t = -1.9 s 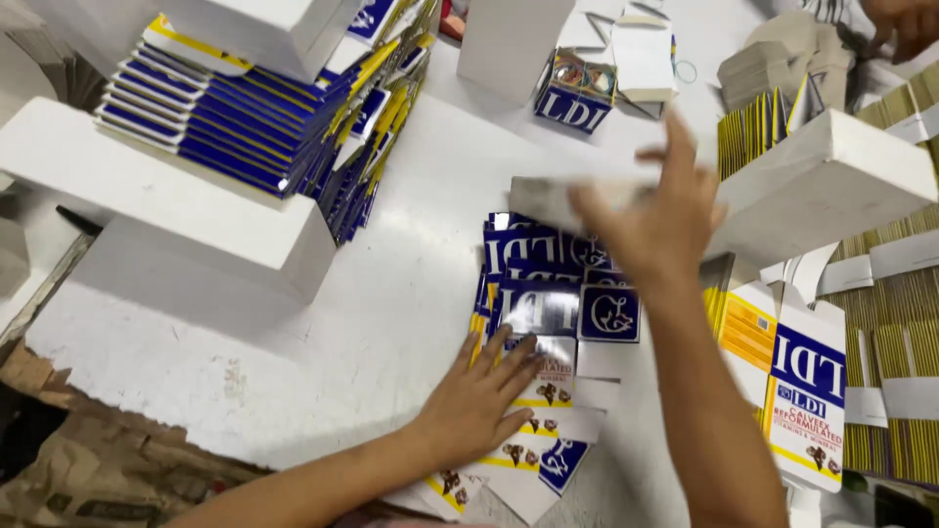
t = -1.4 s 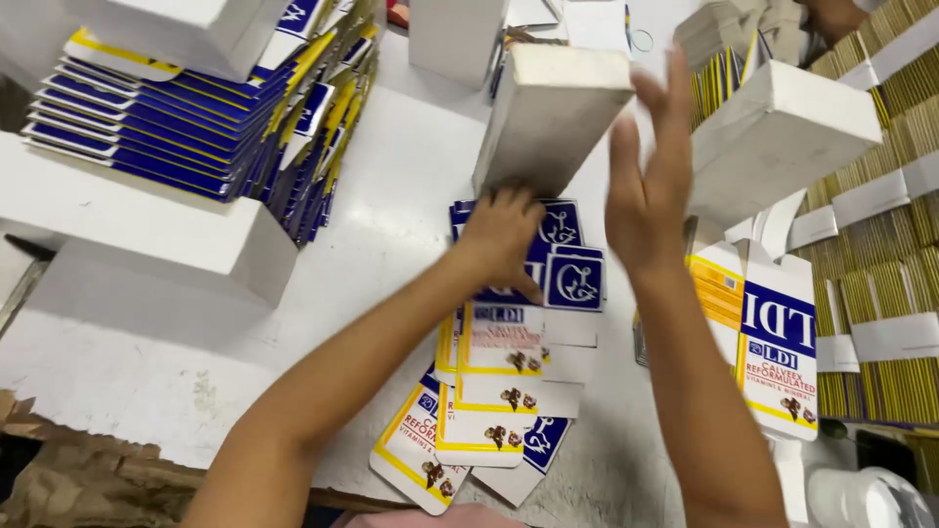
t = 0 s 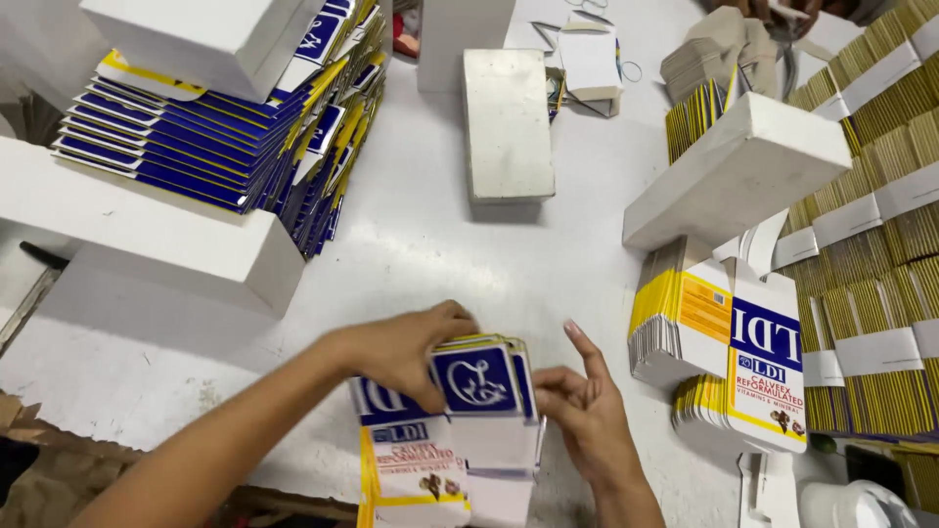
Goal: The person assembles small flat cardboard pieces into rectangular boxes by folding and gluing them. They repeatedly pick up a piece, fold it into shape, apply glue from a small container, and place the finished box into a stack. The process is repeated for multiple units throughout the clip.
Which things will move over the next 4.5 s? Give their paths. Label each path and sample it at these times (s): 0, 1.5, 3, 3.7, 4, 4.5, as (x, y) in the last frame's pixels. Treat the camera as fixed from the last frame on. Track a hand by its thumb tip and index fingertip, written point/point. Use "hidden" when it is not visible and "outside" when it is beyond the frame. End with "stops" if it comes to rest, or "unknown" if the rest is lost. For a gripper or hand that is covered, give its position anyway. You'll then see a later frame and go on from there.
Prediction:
bunch of folded blue and yellow LDI cartons: (448, 425) (483, 317) (499, 352) (435, 337) (444, 337) (446, 342)
left hand: (431, 402)/(471, 345) (485, 357)/(433, 310) (426, 391)/(368, 261) (438, 287)/(423, 269) (449, 295)/(424, 261) (447, 302)/(424, 264)
right hand: (540, 393)/(569, 329) (559, 342)/(566, 314) (557, 459)/(701, 348) (481, 239)/(542, 214) (464, 113)/(563, 53) (484, 116)/(585, 64)

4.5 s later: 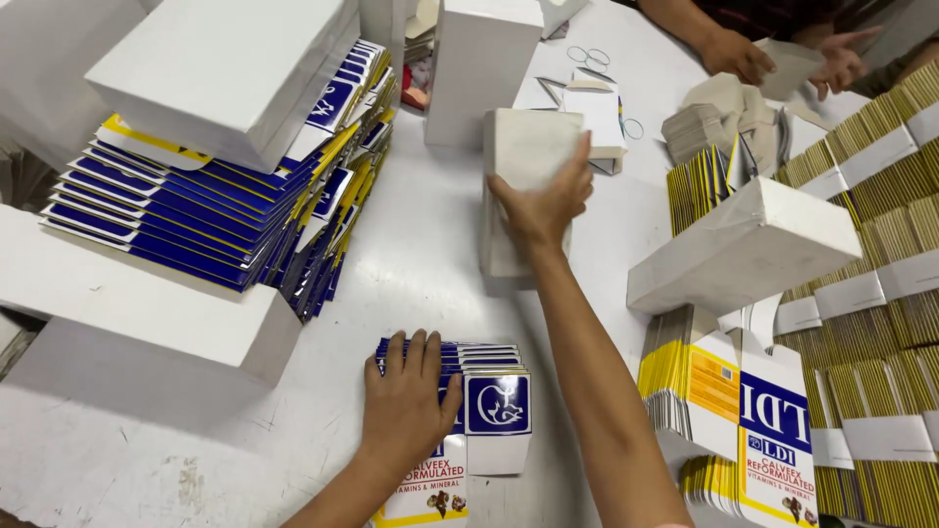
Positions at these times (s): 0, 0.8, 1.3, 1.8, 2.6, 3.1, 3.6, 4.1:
scuffed off-white block: (531, 183) (556, 209) stops
bunch of folded blue and yellow LDI cartons: (452, 418) (444, 431) (444, 448) (452, 446) (459, 437) (397, 310) (305, 333) (196, 288)
clean white block: (227, 73) (227, 73) (227, 73) (227, 73) (227, 73) (227, 73) (206, 91) (265, 60)
left hand: (454, 377)/(430, 334) (449, 380)/(427, 337) (457, 401)/(424, 347) (450, 410)/(410, 349) (487, 431)/(450, 378) (307, 298)/(326, 316) (266, 146)/(165, 49) (275, 95)/(230, 75)
right hand: (492, 182)/(594, 136) (503, 228)/(638, 215) (481, 403)/(496, 350) (507, 421)/(562, 368) (486, 423)/(481, 305) (491, 343)/(562, 282) (400, 319)/(470, 236) (298, 262)/(370, 166)

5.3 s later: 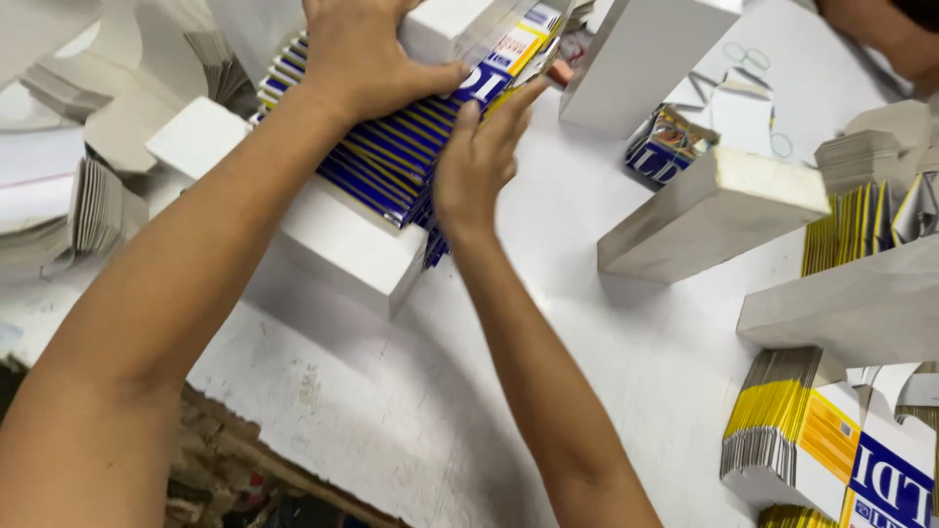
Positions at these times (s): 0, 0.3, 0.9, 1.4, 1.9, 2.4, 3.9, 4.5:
bunch of folded blue and yellow LDI cartons: (411, 132) (402, 145) (474, 144) (474, 144) (474, 144) (474, 144) hidden hidden
clean white block: (448, 26) (450, 28) (547, 131) (547, 131) (547, 131) (547, 131) hidden hidden
blue and yellow LDI carton: (873, 458) (873, 458) (852, 462) (872, 516) outside outside outside outside
left hand: (451, 75)/(426, 5) (452, 76)/(423, 0) (557, 345)/(578, 265) (687, 527)/(683, 433) outside/(617, 452) outside/(586, 440) outside/(604, 491) outside/(597, 495)
right hand: (465, 110)/(537, 90) (445, 109)/(519, 92) (805, 518)/outside outside outside/(781, 525) outside/(688, 484) outside outside

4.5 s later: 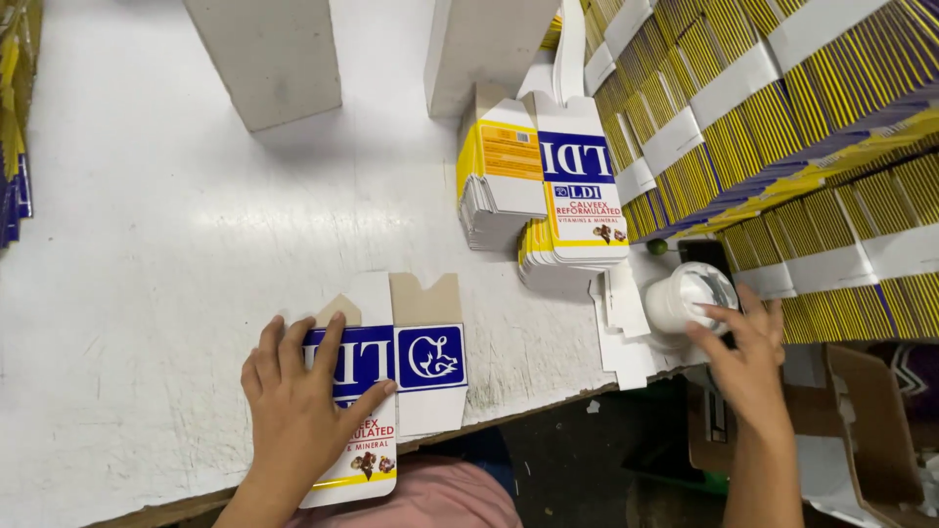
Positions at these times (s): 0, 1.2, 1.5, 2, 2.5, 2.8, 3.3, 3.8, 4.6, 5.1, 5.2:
blue and yellow LDI carton: (384, 374) (355, 383) (366, 388) (365, 393) (349, 391) (345, 397) (297, 477) (297, 477) hidden hidden hidden
blue and yellow LDI carton: (558, 173) (558, 173) (558, 173) (558, 173) (548, 158) (587, 133) (433, 357) (383, 389) (362, 361) stops
left hand: (388, 387)/(338, 322) (387, 391)/(318, 331) (361, 369)/(324, 338) (335, 339)/(333, 341) (386, 370)/(390, 328) (386, 362)/(379, 314) (361, 344)/(342, 305) (281, 333)/(313, 305) (383, 372)/(292, 303) (379, 376)/(297, 319) (375, 371)/(292, 314)
right hand: (691, 336)/(704, 315) (378, 339)/(341, 313) (443, 307)/(463, 252) (431, 297)/(443, 247) (539, 201)/(630, 137) (595, 194)/(682, 152) (498, 320)/(532, 242) (410, 342)/(444, 229) (415, 299)/(457, 220) (434, 290)/(424, 266) (441, 289)/(429, 271)

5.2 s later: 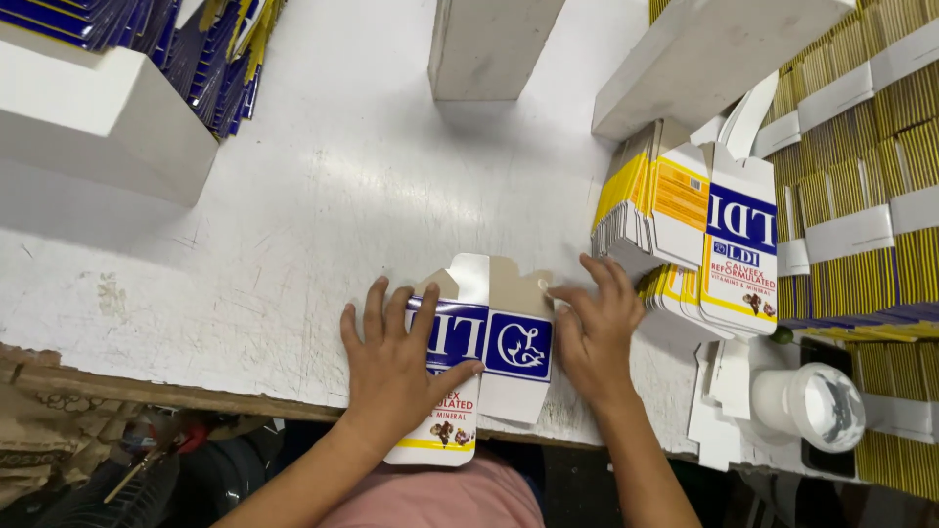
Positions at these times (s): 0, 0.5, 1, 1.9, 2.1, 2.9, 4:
blue and yellow LDI carton: (472, 353) (458, 354) (478, 378) (466, 367) (464, 368) (413, 418) hidden
blue and yellow LDI carton: (717, 230) (717, 230) (717, 230) (719, 229) (725, 229) (544, 394) (464, 358)
left hand: (480, 370)/(429, 291) (478, 373)/(426, 296) (466, 343)/(456, 316) (468, 363)/(496, 327) (477, 359)/(491, 329) (495, 356)/(475, 306) (475, 372)/(418, 283)
right hand: (561, 316)/(554, 296) (486, 321)/(475, 286) (563, 318)/(588, 285) (675, 272)/(801, 236) (715, 282)/(841, 246) (618, 379)/(606, 295) (514, 314)/(567, 252)

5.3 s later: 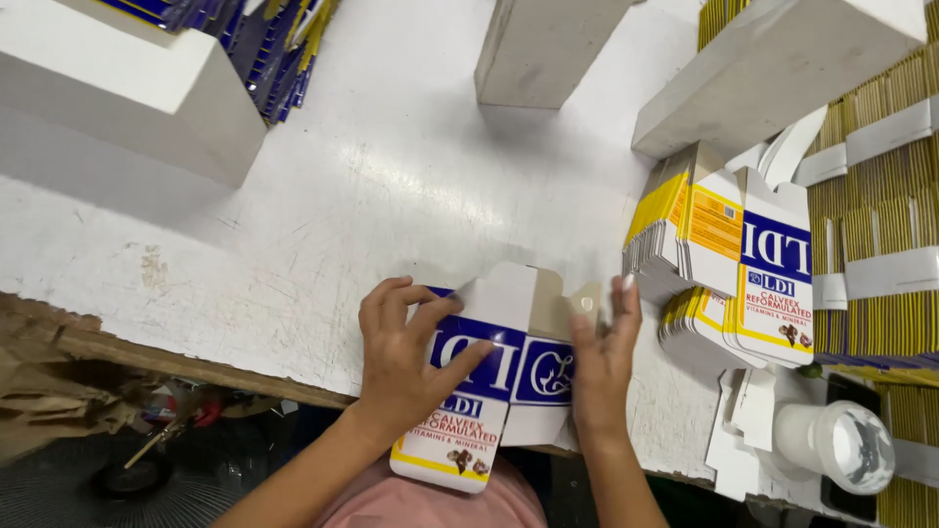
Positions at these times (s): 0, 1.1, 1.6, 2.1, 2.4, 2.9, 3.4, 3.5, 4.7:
blue and yellow LDI carton: (491, 374) (477, 357) (481, 362) (467, 367) (402, 413) (402, 413) (402, 413) (402, 413) hidden
blue and yellow LDI carton: (751, 260) (751, 260) (752, 243) (801, 225) (529, 318) (556, 383) (546, 383) (543, 387) (505, 357)
left hand: (485, 347)/(451, 304) (459, 289)/(447, 266) (476, 357)/(519, 321) (507, 339)/(502, 286) (481, 305)/(492, 286) (490, 298)/(486, 302) (478, 294)/(493, 302) (468, 290)/(485, 300) (504, 371)/(450, 276)
right hand: (578, 317)/(628, 272) (547, 297)/(553, 254) (730, 299)/(863, 258) (774, 304)/(869, 301) (592, 348)/(664, 278) (654, 371)/(608, 291) (631, 357)/(615, 268) (617, 346)/(621, 262) (553, 336)/(620, 272)

